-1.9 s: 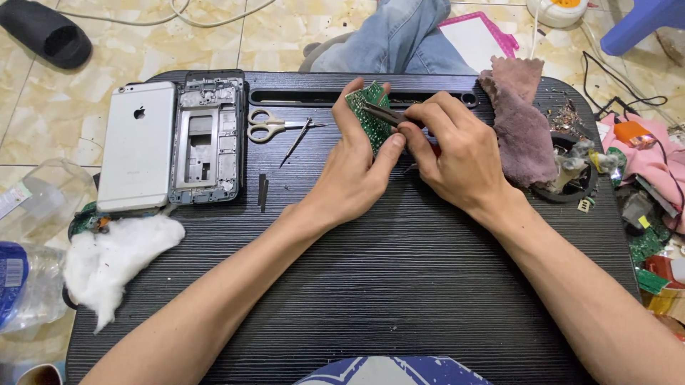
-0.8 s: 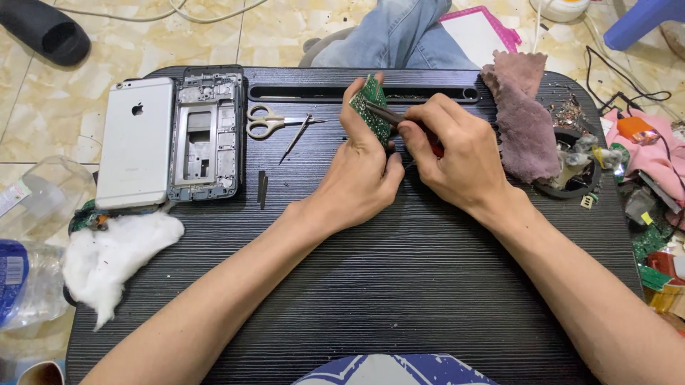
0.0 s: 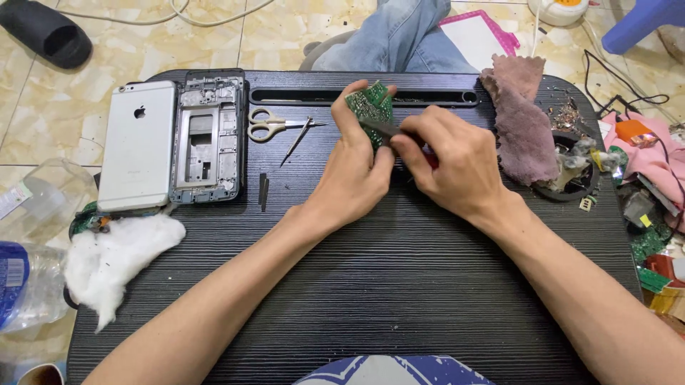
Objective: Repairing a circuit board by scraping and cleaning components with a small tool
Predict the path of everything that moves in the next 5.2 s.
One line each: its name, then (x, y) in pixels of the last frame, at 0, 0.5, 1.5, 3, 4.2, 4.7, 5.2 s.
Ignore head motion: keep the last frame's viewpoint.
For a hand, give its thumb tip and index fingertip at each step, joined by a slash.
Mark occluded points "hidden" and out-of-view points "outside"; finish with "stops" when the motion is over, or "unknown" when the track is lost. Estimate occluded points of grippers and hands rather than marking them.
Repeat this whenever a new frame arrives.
green circuit board: (372, 110) (358, 109) (371, 115) (364, 111) (358, 97) (350, 90) (305, 68)
red-handled pliers: (401, 135) (409, 115) (406, 118) (414, 111) (406, 99) (337, 115) (303, 101)
curved metal tweezers: hidden (415, 175) (415, 175) (415, 175) (415, 175) (435, 169) (479, 242)
left hand: (384, 147)/(362, 82) (369, 127)/(351, 82) (376, 145)/(370, 86) (368, 140)/(360, 87) (359, 100)/(364, 93) (313, 86)/(341, 94) (279, 78)/(300, 75)
right hand: (395, 135)/(398, 129) (405, 116)/(415, 109) (400, 119)/(406, 112) (407, 110)/(416, 104) (416, 97)/(424, 99) (411, 139)/(413, 139) (458, 150)/(472, 169)

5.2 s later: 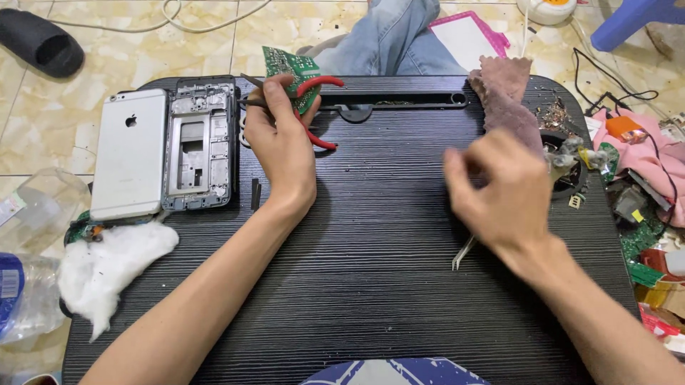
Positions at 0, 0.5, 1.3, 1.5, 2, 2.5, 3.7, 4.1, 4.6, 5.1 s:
green circuit board: (294, 74) (292, 78) (293, 75) (315, 84) (327, 90) (350, 93) (355, 99) (359, 98) (372, 97) (339, 91)
red-handled pliers: (293, 106) (291, 109) (291, 110) (311, 116) (316, 118) (337, 122) (341, 124) (354, 134) (364, 130) (398, 143)
curved metal tweezers: (471, 242) (482, 224) (482, 224) (482, 224) (482, 224) (482, 224) (432, 141) (386, 135) (386, 146) (413, 161)
mauve cleaning cloth: (507, 107) (501, 77) (402, 143) (439, 132) (490, 104) (501, 105) (495, 113) stops
left hand: (268, 84)/(289, 81) (262, 87)/(291, 84) (264, 85)/(290, 87) (289, 92)/(311, 94) (301, 93)/(322, 97) (319, 95)/(345, 98) (319, 91)/(348, 100) (331, 99)/(353, 96) (354, 106)/(368, 93) (322, 97)/(331, 79)
right hand: (448, 151)/(463, 170) (526, 88)/(507, 71) (353, 152)/(361, 144) (399, 132)/(405, 124) (463, 92)/(478, 87) (446, 135)/(444, 125) (442, 146)/(434, 136) (365, 156)/(377, 129) (360, 163)/(377, 137) (406, 169)/(404, 160)

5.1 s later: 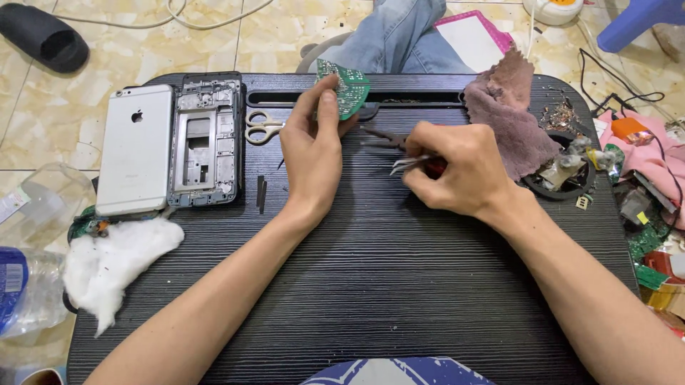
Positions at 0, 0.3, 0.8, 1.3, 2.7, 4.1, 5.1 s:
green circuit board: (346, 89) (351, 95) (362, 107) (365, 111) (376, 131) stops
red-handled pliers: (405, 142) (405, 155) (430, 147) (439, 136) (498, 134) stops
curved metal tweezers: (420, 160) (416, 170) (450, 162) (435, 143) (413, 110) stops
left hand: (329, 95)/(338, 77) (346, 105)/(330, 69) (361, 109)/(340, 85) (365, 111)/(347, 90) (372, 122)/(370, 100) (377, 122)/(377, 98) (362, 115)/(370, 97)
right hand: (411, 168)/(410, 159) (421, 181)/(416, 170) (451, 166)/(458, 157) (437, 147)/(431, 124) (420, 112)/(410, 100) stops

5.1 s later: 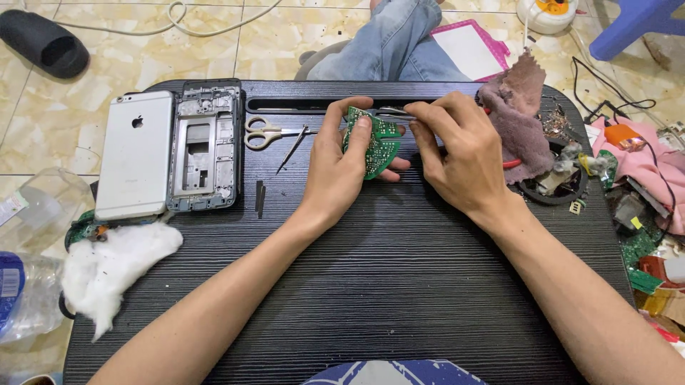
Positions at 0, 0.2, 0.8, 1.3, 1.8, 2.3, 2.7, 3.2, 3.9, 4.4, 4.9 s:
curved metal tweezers: (406, 113) (403, 116) (405, 126) (408, 129) (409, 132) (407, 134) (407, 134) (408, 134) (409, 134) (411, 121) (419, 123)
left hand: (359, 121)/(368, 104) (358, 120)/(370, 105) (361, 127)/(373, 104) (384, 138)/(379, 110) (391, 132)/(396, 127) (393, 135)/(398, 131) (390, 135)/(395, 128) (389, 134)/(394, 131) (392, 134)/(398, 129) (391, 129)/(394, 123) (396, 137)/(372, 113)
right hand: (413, 119)/(404, 109) (410, 121)/(397, 110) (413, 125)/(408, 121) (412, 130)/(410, 129) (412, 131)/(410, 132) (410, 133)/(409, 133) (409, 132)/(410, 137) (407, 134)/(410, 136) (408, 132)/(411, 138) (414, 120)/(418, 124) (418, 121)/(416, 126)

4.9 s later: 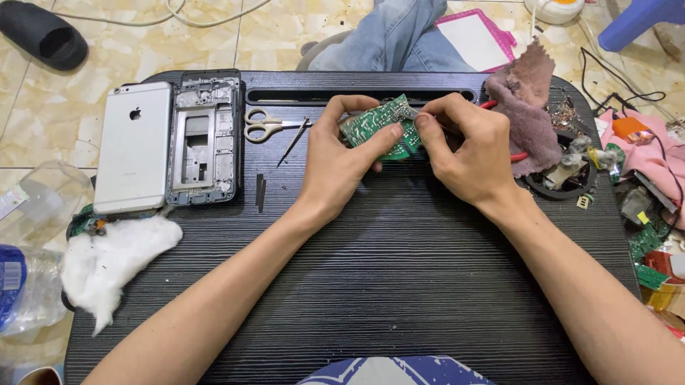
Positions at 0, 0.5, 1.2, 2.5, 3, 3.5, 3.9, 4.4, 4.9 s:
green circuit board: (381, 128) (365, 121) (364, 123) (358, 118) (364, 118) (360, 126) (361, 127) stops
curved metal tweezers: (423, 115) (417, 119) (411, 123) (409, 128) (409, 133) (403, 138) (403, 140) stops
left hand: (399, 129)/(374, 105) (377, 112)/(371, 114) (361, 112)/(356, 91) (361, 116)/(337, 80) (352, 104)/(358, 73) (353, 106)/(362, 89) (354, 103)/(363, 87) (359, 104)/(369, 89) (361, 108)/(371, 94)
right hand: (422, 113)/(420, 118) (420, 116)/(418, 123) (409, 118)/(415, 123) (408, 126)/(409, 127) (409, 135)/(403, 131) (403, 140)/(402, 140) (404, 138)/(403, 140) (407, 136)/(406, 140) (403, 142)/(402, 145)

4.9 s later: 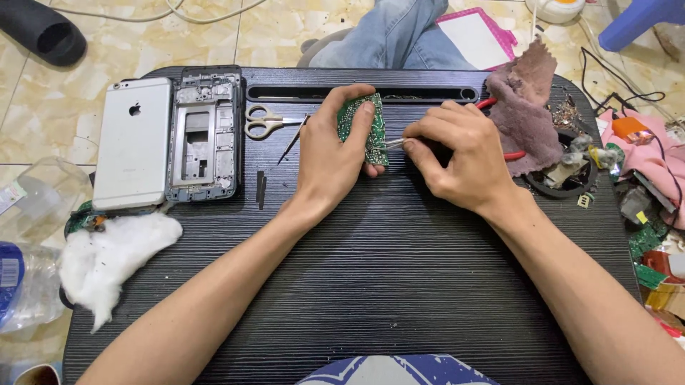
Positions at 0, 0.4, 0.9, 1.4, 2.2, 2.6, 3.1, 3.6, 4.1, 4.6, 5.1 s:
curved metal tweezers: (402, 141) (401, 140) (398, 138) (395, 142) (395, 146) (396, 149) (390, 144) (395, 153) (396, 156) stops
left hand: (363, 105)/(372, 90) (355, 100)/(363, 88) (345, 101)/(349, 88) (349, 101)/(354, 86) (355, 103)/(362, 87) (362, 106)/(368, 91) (344, 99)/(352, 84) (368, 105)/(379, 92) (371, 107)/(386, 96) stops
right hand: (405, 139)/(403, 142) (404, 139)/(399, 140) (399, 139)/(395, 139) (400, 138)/(399, 145) (397, 143)/(399, 155) (399, 146)/(400, 157) (397, 143)/(396, 152) (397, 148)/(403, 163) (397, 151)/(408, 167) (395, 151)/(403, 165) (392, 149)/(396, 165)

